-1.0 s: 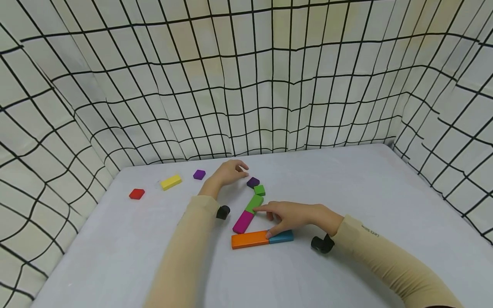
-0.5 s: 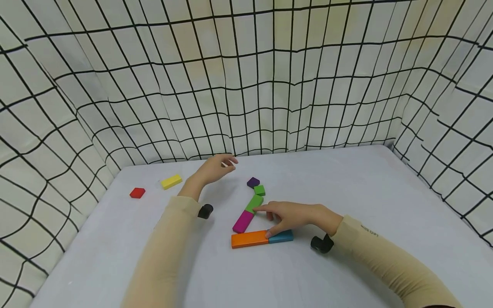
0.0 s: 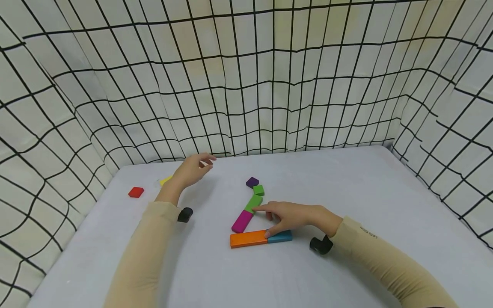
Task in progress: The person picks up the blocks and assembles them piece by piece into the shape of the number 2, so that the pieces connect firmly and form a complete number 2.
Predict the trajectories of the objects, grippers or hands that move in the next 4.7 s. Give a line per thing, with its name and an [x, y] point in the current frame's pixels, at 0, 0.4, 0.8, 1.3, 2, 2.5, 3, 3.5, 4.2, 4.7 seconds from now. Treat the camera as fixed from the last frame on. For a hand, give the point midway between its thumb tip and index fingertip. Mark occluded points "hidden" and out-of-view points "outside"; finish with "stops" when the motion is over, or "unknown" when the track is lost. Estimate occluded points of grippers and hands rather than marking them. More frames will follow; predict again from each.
small bright purple square block: [199, 174] [199, 174] [199, 174] [199, 174] [199, 175] [199, 173] [205, 172] [211, 171] [219, 173] [226, 174]
left hand: [205, 163] [191, 169] [189, 171] [189, 173] [190, 175] [191, 173] [197, 172] [203, 171] [211, 173] [217, 174]

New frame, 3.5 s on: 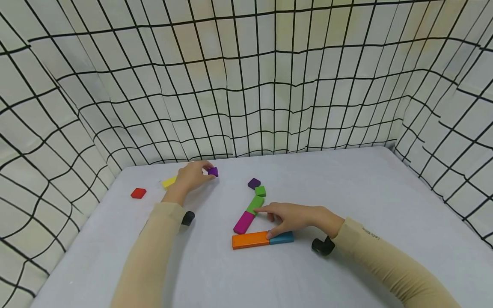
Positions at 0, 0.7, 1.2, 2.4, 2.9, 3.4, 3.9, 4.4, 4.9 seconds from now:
small bright purple square block: [213, 172] [220, 174] [227, 175] [237, 176] [241, 177] stops
left hand: [205, 172] [213, 174] [219, 175] [229, 177] [233, 178] stops

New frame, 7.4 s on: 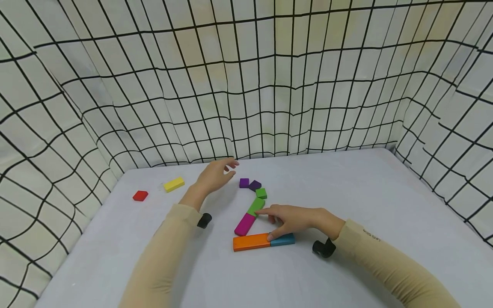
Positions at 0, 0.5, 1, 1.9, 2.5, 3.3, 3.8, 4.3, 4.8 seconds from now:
yellow rectangular block: [174, 184] [174, 184] [174, 184] [174, 184] [174, 184] [178, 183] [181, 181] [184, 177] [190, 176]
left hand: [227, 169] [213, 166] [187, 168] [168, 180] [166, 181] [168, 182] [172, 179] [175, 177] [180, 176]

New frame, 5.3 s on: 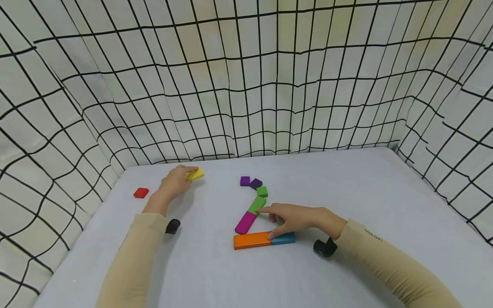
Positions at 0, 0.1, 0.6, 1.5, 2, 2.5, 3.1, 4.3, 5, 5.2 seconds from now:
yellow rectangular block: [196, 175] [197, 175] [203, 175] [215, 176] [222, 177] [226, 180] [229, 182] stops
left hand: [186, 174] [188, 174] [194, 175] [206, 176] [213, 177] [216, 179] [219, 180] stops

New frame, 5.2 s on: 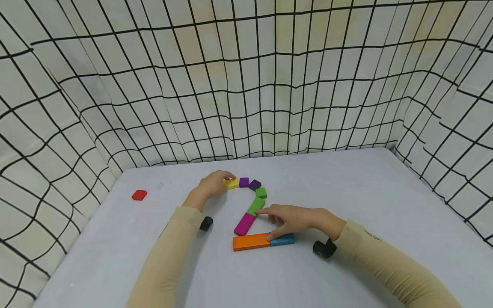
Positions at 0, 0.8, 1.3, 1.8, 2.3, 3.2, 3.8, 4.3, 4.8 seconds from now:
left hand: [220, 182] [221, 184] [221, 182] [208, 167] [192, 167] [144, 178] [133, 191] [132, 194] [131, 196]

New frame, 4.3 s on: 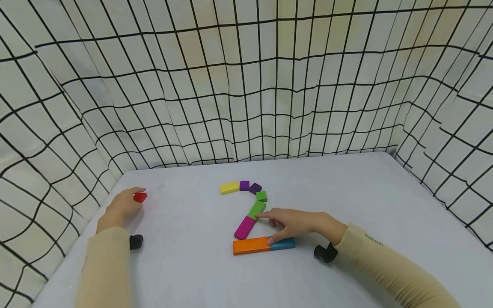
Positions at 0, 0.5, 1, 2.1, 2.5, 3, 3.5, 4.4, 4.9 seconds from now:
small red square block: [139, 198] [139, 198] [139, 198] [144, 194] [149, 191] [154, 187] [163, 185] [180, 184] [192, 185]
left hand: [132, 196] [131, 198] [133, 200] [141, 196] [145, 193] [151, 189] [159, 185] [176, 185] [187, 185]

